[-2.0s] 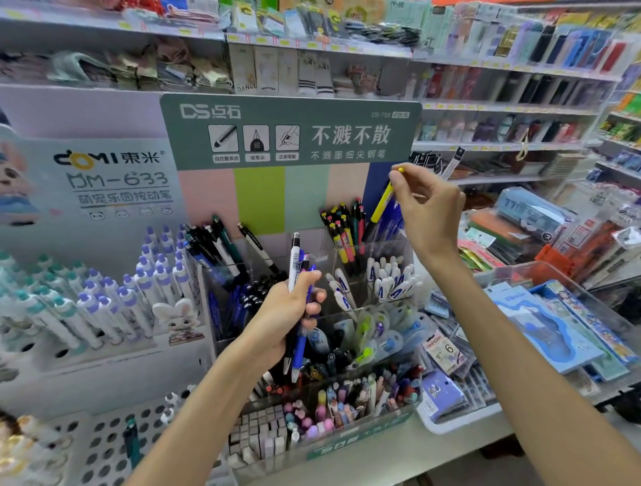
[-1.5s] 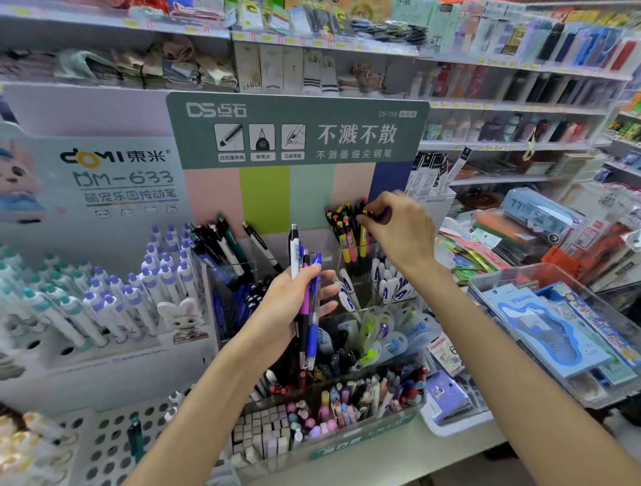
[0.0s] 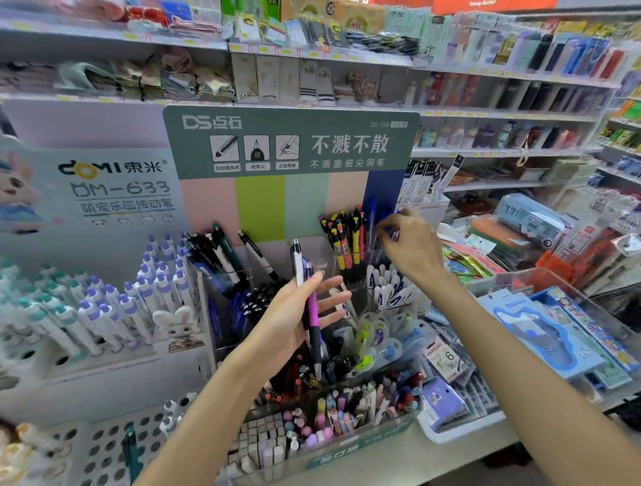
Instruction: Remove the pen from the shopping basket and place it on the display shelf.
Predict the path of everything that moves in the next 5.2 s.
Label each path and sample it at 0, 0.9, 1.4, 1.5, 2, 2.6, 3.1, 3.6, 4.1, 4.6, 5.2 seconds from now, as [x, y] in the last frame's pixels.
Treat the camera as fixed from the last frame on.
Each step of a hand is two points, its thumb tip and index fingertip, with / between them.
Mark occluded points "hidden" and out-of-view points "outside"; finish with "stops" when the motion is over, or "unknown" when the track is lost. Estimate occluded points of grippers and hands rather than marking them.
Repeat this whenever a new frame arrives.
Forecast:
clear blue pen: [306, 286] [424, 214] [382, 233] hidden hidden hidden hidden hidden hidden hidden hidden
white and black pen: [299, 281] [306, 280] [307, 290] [312, 289] [338, 220] [341, 228] [307, 217] [264, 222] [261, 257] hidden hidden
purple and black pen: [314, 316] [311, 315] [305, 321] [307, 319] [246, 232] [267, 223] [257, 255] [257, 255] [257, 255] hidden hidden
left hand: [322, 271]/[332, 271] [325, 269]/[334, 274] [307, 272]/[337, 278] [312, 273]/[337, 282] [242, 205]/[239, 195] [276, 221]/[269, 207] [253, 232]/[225, 225] [201, 262]/[202, 263] [212, 300]/[218, 302] [467, 425]/[461, 413] outside
right hand: [381, 230]/[379, 218] [444, 197]/[435, 194] [369, 216]/[383, 209] [331, 232]/[330, 242] [361, 191]/[352, 193] [360, 199]/[350, 198] [316, 188]/[310, 182] [263, 197]/[271, 178] [265, 253]/[269, 242] [529, 469]/[513, 460] outside

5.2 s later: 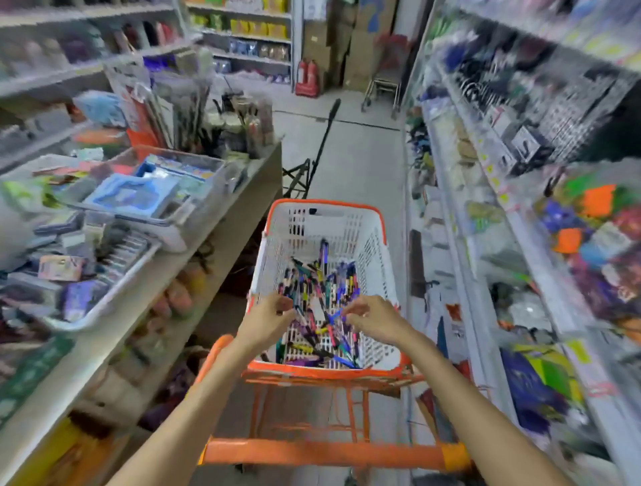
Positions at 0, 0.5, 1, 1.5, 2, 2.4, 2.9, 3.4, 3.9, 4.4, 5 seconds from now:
bunch of assorted pens: hidden hidden [318, 289] [316, 293] [319, 292] [316, 292] [303, 282] [313, 283] [309, 280] [301, 282] [310, 284]
left hand: [292, 310]/[291, 303] [290, 287]/[289, 284] [305, 292]/[284, 289] [317, 290]/[296, 291] [318, 278]/[317, 295] [332, 281]/[309, 297] [320, 279]/[318, 294] [328, 287]/[330, 297] [325, 283]/[324, 293] [315, 272]/[315, 278] [325, 269]/[317, 284]
right hand: [346, 316]/[340, 317] [352, 298]/[348, 299] [335, 288]/[347, 277] [317, 289]/[343, 282] [317, 301]/[329, 286] [310, 302]/[322, 289] [327, 274]/[321, 276] [327, 265]/[322, 271] [341, 260]/[333, 264] [320, 263]/[317, 268] [318, 268]/[319, 270]

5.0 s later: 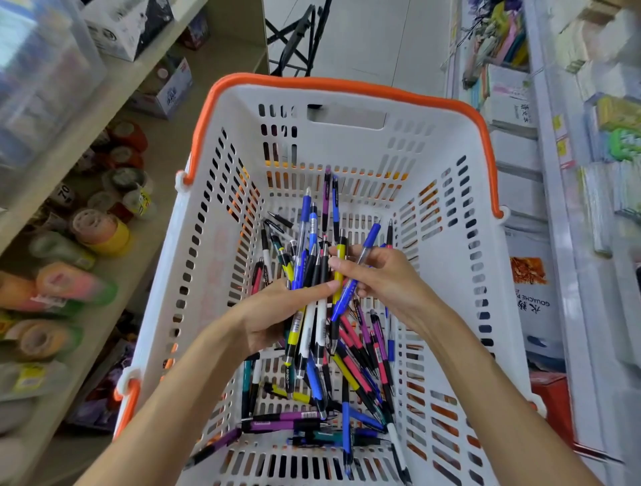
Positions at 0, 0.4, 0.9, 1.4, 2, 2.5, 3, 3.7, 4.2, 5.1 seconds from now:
bunch of assorted pens: [309, 296] [300, 286] [292, 281] [294, 281] [307, 289] [296, 282] [290, 280] [290, 283] [287, 273] [300, 274]
teal and black pen: hidden hidden hidden hidden hidden hidden hidden hidden [329, 299] [348, 305]
blue and black pen: hidden hidden hidden hidden hidden hidden hidden [331, 314] [337, 289] [358, 283]
left hand: [346, 275]/[324, 277] [335, 273]/[326, 271] [323, 259]/[333, 271] [327, 256]/[321, 266] [335, 298]/[314, 298] [336, 279]/[298, 271] [311, 249]/[324, 264] [306, 242]/[314, 248] [304, 232]/[307, 243] [349, 290]/[347, 292]
right hand: [328, 262]/[329, 257] [341, 243]/[340, 255] [345, 264]/[322, 248] [321, 279]/[320, 269] [306, 229]/[302, 229] [355, 215]/[344, 223] [333, 276]/[305, 268] [335, 269]/[325, 278] [327, 290]/[322, 279] [366, 270]/[353, 277]

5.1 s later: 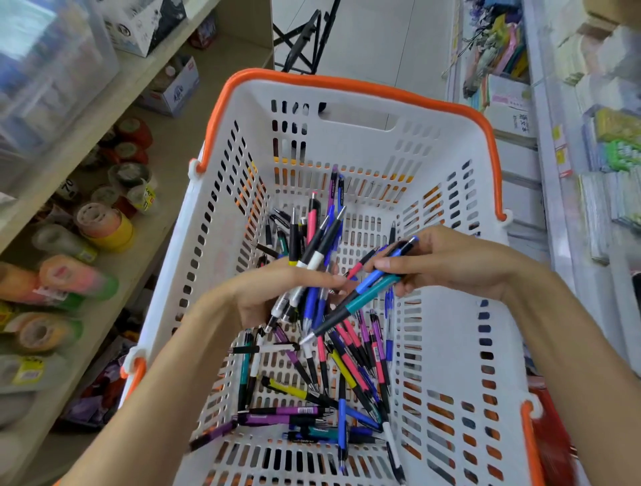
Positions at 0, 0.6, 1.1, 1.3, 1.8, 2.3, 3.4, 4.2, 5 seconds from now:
bunch of assorted pens: [311, 271] [319, 282] [331, 281] [334, 281] [321, 275] [307, 264] [325, 275] [330, 298] [331, 294]
teal and black pen: [359, 302] [345, 287] hidden hidden hidden hidden [337, 286] hidden [345, 312]
blue and black pen: [369, 281] hidden hidden hidden hidden hidden hidden hidden [351, 293]
left hand: [360, 287]/[355, 291] [373, 311]/[357, 286] [357, 315]/[342, 295] [358, 310]/[339, 305] [331, 243]/[359, 265] [334, 251]/[338, 250] [352, 310]/[341, 299] [360, 349]/[356, 312] [351, 345]/[356, 286]
right hand: [378, 268]/[363, 275] [339, 244]/[344, 223] [313, 266]/[333, 251] [318, 256]/[334, 260] [334, 267]/[333, 256] [389, 212]/[398, 202] [345, 240]/[355, 229] [349, 291]/[337, 265] [369, 253]/[349, 252]

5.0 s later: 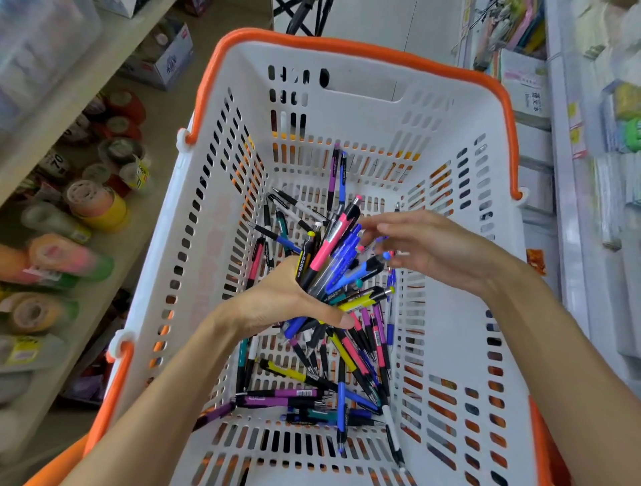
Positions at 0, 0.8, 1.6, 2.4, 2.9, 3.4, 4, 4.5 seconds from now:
teal and black pen: [346, 295] [324, 283] hidden hidden hidden hidden hidden hidden
left hand: [352, 330]/[357, 268] [358, 309]/[360, 292] [321, 309]/[316, 265] unknown
right hand: [372, 234]/[351, 232] [357, 213]/[334, 241] [351, 256]/[333, 232] outside unknown

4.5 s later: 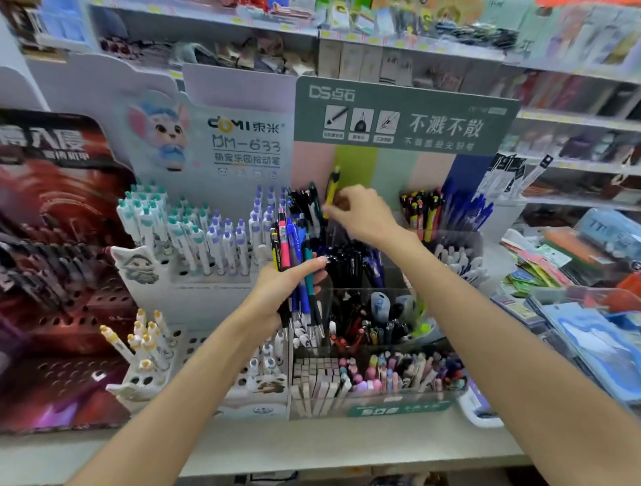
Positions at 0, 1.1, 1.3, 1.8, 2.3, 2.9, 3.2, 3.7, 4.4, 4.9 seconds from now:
bunch of assorted pens: [293, 264] [282, 271] [281, 267] [289, 261] [283, 258] [275, 255] [279, 244] [288, 239] [308, 259] [373, 263]
yellow and black pen: [330, 195] [305, 213] stops
teal and black pen: [309, 279] [355, 198] [325, 206] [320, 211] [314, 216] hidden hidden hidden hidden hidden
blue and black pen: hidden [292, 259] [292, 257] [299, 248] [363, 177] [321, 216] stops
white and black pen: hidden [298, 295] [298, 292] [305, 291] [302, 284] [297, 276] [310, 259] [371, 181] [359, 201] [351, 216]
clear blue pen: hidden hidden hidden hidden hidden hidden hidden [301, 249] [319, 259] [460, 221]
left hand: [325, 259]/[318, 258] [304, 264]/[307, 264] [303, 264]/[307, 263] [315, 253]/[317, 265] [309, 251]/[312, 255] [299, 249]/[305, 250] [303, 231]/[309, 230] [311, 226]/[317, 230] [345, 256]/[334, 271] [392, 248]/[398, 259]
right hand: [321, 205]/[333, 214] [386, 165]/[382, 168] [322, 170]/[330, 169] [294, 215]/[302, 226] [399, 148]/[393, 156] [314, 199]/[322, 196] [318, 265]/[318, 269] [367, 197]/[370, 196] [313, 219]/[317, 225] [492, 212]/[493, 200]

